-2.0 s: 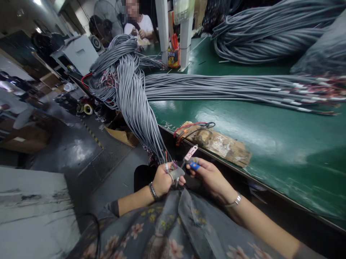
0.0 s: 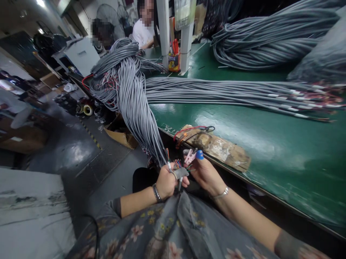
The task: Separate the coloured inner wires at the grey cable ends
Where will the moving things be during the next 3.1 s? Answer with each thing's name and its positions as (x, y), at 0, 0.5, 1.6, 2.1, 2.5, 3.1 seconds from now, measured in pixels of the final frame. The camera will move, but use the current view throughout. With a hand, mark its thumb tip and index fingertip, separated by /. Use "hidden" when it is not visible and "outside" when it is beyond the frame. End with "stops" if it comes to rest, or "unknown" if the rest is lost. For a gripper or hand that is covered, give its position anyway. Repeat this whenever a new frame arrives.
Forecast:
left hand: (190, 168)/(185, 173) (184, 169)/(182, 174) (186, 166)/(181, 173) (180, 167)/(179, 169) (182, 169)/(181, 170) (184, 173)/(180, 174)

